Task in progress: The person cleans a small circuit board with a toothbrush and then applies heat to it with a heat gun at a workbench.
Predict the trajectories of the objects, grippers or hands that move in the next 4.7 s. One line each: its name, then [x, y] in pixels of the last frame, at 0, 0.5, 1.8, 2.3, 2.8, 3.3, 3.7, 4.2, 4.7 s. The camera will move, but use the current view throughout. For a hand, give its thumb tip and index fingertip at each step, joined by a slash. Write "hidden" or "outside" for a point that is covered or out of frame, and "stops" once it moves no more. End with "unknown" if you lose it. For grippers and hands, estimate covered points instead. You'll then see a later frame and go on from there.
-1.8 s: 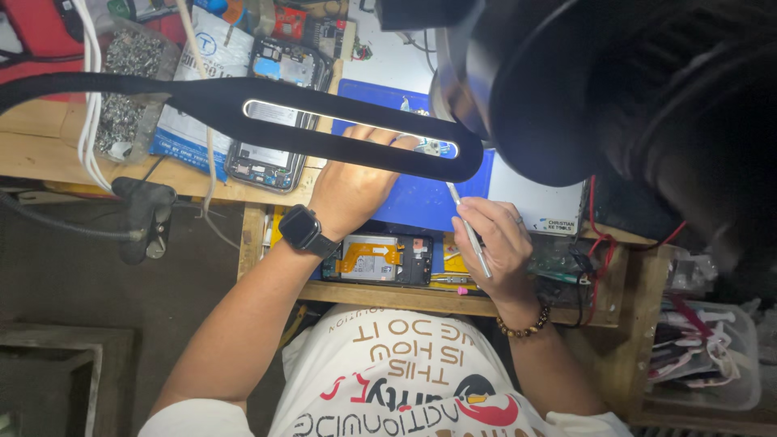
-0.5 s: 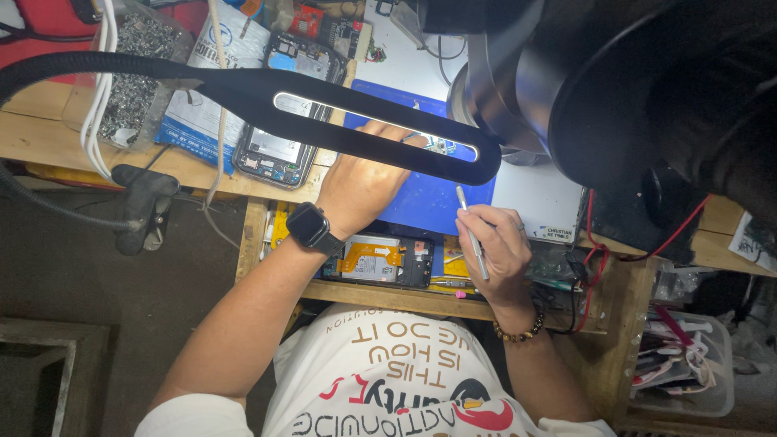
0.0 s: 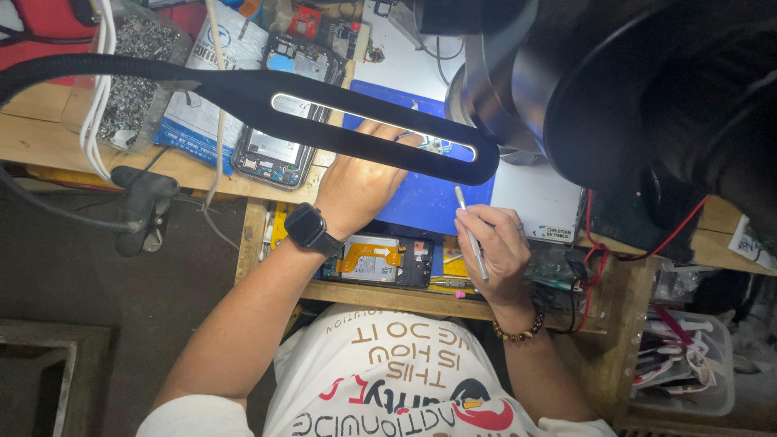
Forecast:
small green circuit board: [435, 144] [420, 150] [430, 119] [431, 117] [439, 107] [450, 95] [450, 99] [456, 106] [456, 118]
silver precision knife: [472, 234] [479, 216] [457, 171] [455, 167] [466, 155] [485, 146] [506, 147] [509, 158] [509, 172]
left hand: [410, 166]/[420, 137] [402, 160]/[412, 136] [416, 127]/[418, 106] [418, 124]/[421, 105] [427, 113]/[427, 94] [434, 102]/[436, 82] [436, 112]/[439, 90] [446, 119]/[444, 102] [438, 98]/[440, 98]
right hand: [458, 220]/[463, 210] [465, 206]/[468, 196] [447, 168]/[452, 155] [446, 161]/[450, 151] [452, 149]/[456, 137] [473, 139]/[479, 130] [493, 139]/[498, 128] [496, 149]/[503, 139] [495, 162]/[501, 152]

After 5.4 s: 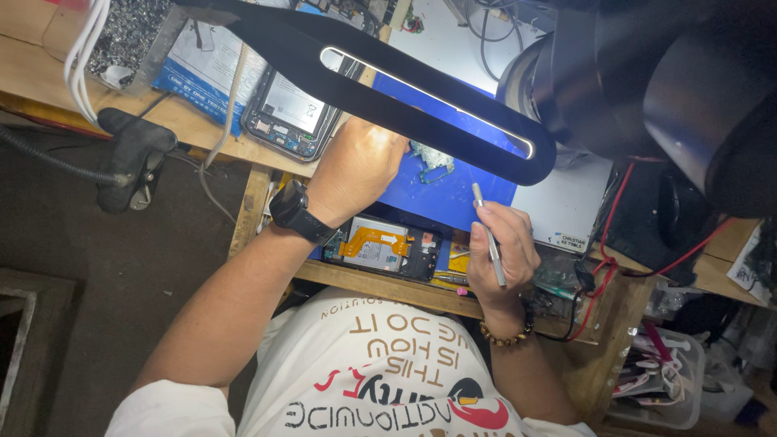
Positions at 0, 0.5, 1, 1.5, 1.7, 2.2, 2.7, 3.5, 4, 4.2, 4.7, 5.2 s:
small green circuit board: [432, 159] [444, 160] [449, 161] [435, 162] [426, 166] [423, 165] [442, 164] [447, 187] [449, 205] [447, 211] [435, 221] [431, 220]
silver precision knife: [489, 234] [490, 235] [491, 232] [491, 234] [488, 237] [486, 237] [492, 235] [505, 249] [619, 313] [540, 313] [488, 305] [474, 311]
left hand: [408, 132]/[413, 129] [433, 175]/[441, 120] [433, 174]/[446, 116] [415, 162]/[443, 106] [405, 165]/[444, 113] [406, 186]/[407, 150] [417, 171]/[415, 134] [417, 194]/[428, 155] [422, 212]/[435, 174] [420, 218]/[434, 182] [406, 224]/[416, 195] [402, 227]/[414, 196]
right hand: [475, 220]/[482, 209] [476, 219]/[483, 208] [477, 215]/[483, 205] [475, 218]/[483, 208] [472, 221]/[479, 212] [468, 222]/[475, 210] [476, 228]/[486, 217] [488, 249]/[497, 240] [594, 314]/[578, 318] [530, 323]/[540, 328] [481, 334]/[489, 326] [473, 343]/[480, 337]

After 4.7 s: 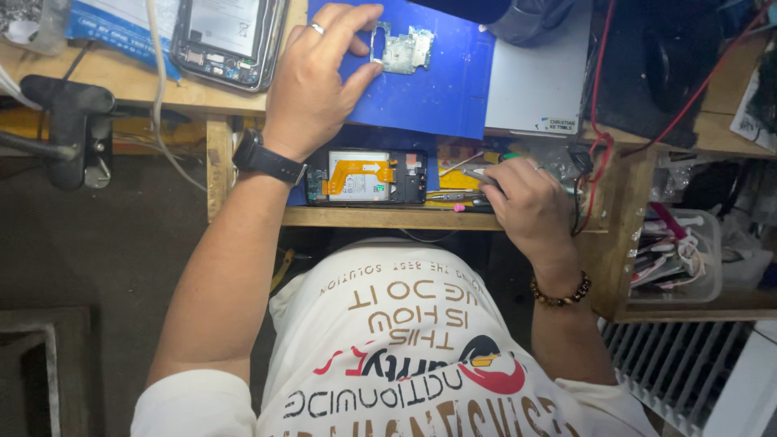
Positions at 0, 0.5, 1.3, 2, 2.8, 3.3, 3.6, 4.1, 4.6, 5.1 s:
small green circuit board: [404, 51] [401, 57] [426, 61] [427, 48] [426, 33] [423, 34] [422, 33] [420, 35] [418, 43] [415, 58]
left hand: [378, 70]/[376, 16] [376, 78]/[376, 25] [396, 78]/[396, 33] [398, 67]/[399, 17] [396, 55]/[394, 6] [395, 57]/[391, 7] [394, 58]/[393, 9] [393, 60]/[393, 18] [399, 68]/[397, 23] [413, 95]/[402, 32]
right hand: [483, 187]/[489, 175] [477, 197]/[483, 187] [451, 231]/[460, 217] [447, 230]/[460, 207] [449, 221]/[461, 196] [447, 222]/[458, 196] [448, 206]/[455, 162] [419, 139]/[418, 53] [434, 158]/[454, 74] [629, 162]/[631, 160]

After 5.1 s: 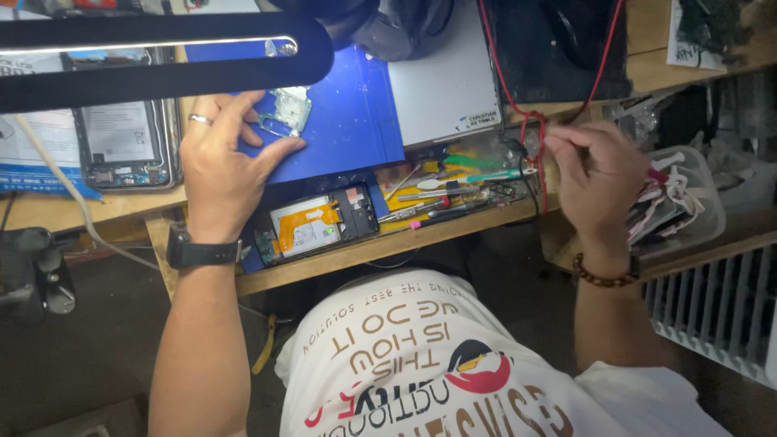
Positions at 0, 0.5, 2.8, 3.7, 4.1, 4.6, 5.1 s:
small green circuit board: [289, 109] [285, 117] [270, 111] [264, 96] [261, 106] [257, 120] [261, 118]
white and teal toothbrush: [475, 180] [475, 180] hidden hidden [361, 131] [336, 103] [326, 120]
left hand: [302, 143]/[263, 92] [298, 155]/[266, 122] [281, 145]/[250, 112] [276, 132]/[246, 109] [276, 138]/[244, 94] [258, 152]/[242, 130] [263, 152]/[244, 129]
right hand: [545, 141]/[546, 137] [449, 221]/[450, 216] outside [637, 28]/[635, 9] [363, 139]/[344, 127] [339, 113]/[311, 103] [332, 129]/[307, 117]

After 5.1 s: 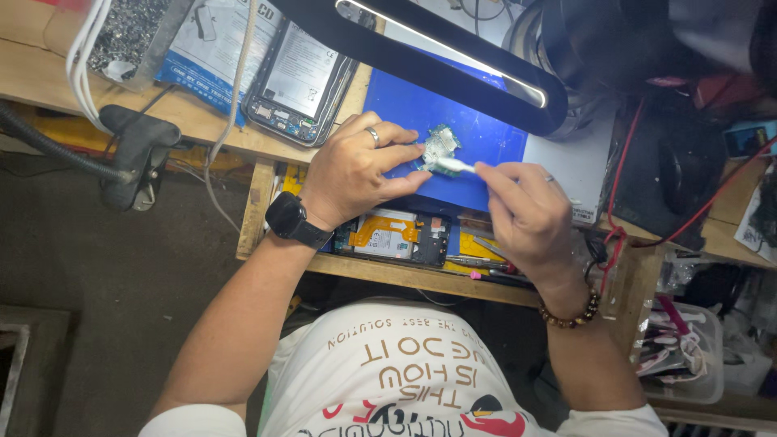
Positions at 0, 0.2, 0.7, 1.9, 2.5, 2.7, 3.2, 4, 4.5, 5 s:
small green circuit board: [441, 149] [439, 150] [440, 148] [440, 147] [440, 147] [440, 149] [431, 151] [428, 163] stops
white and teal toothbrush: [480, 171] [477, 174] [471, 176] [485, 172] [479, 180] [478, 181] [505, 176] [483, 172] [485, 183] [484, 171]
left hand: [425, 176]/[421, 151] [424, 175]/[420, 150] [425, 176]/[421, 150] [427, 175]/[417, 152] [426, 178]/[419, 153] [427, 179]/[420, 154] [429, 191]/[422, 166] [433, 198]/[425, 182] stops
right hand: [494, 185]/[484, 167] [493, 187]/[483, 168] [490, 195]/[478, 171] [499, 193]/[487, 164] [490, 197]/[478, 173] [491, 197]/[478, 174] [514, 191]/[508, 169] [496, 196]/[484, 170] stops

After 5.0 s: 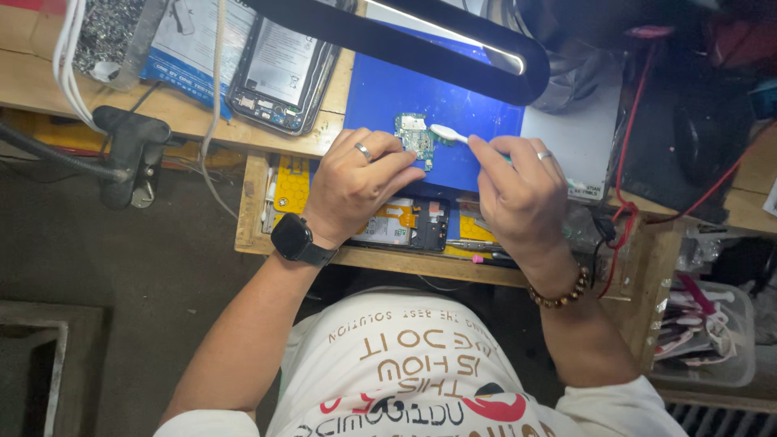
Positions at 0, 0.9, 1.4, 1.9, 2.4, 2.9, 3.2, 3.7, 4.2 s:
small green circuit board: [415, 138] [430, 146] [428, 144] [428, 149] [428, 151] [426, 147] [424, 149] [427, 147] [422, 126]
white and teal toothbrush: [474, 143] [477, 173] [478, 176] [472, 165] [470, 165] [473, 177] [470, 181] [483, 192] [492, 152]
left hand: [420, 175]/[412, 159] [428, 181]/[421, 143] [424, 179]/[417, 143] [426, 181]/[419, 145] [425, 186]/[417, 147] [423, 184]/[415, 144] [421, 186]/[413, 146] [412, 181]/[426, 124] [390, 114]/[435, 85]
right hand: [487, 170]/[473, 141] [486, 205]/[477, 173] [487, 203]/[475, 172] [484, 198]/[472, 167] [480, 196]/[470, 167] [483, 202]/[471, 173] [478, 204]/[468, 175] [485, 213]/[486, 181] [507, 167]/[497, 150]

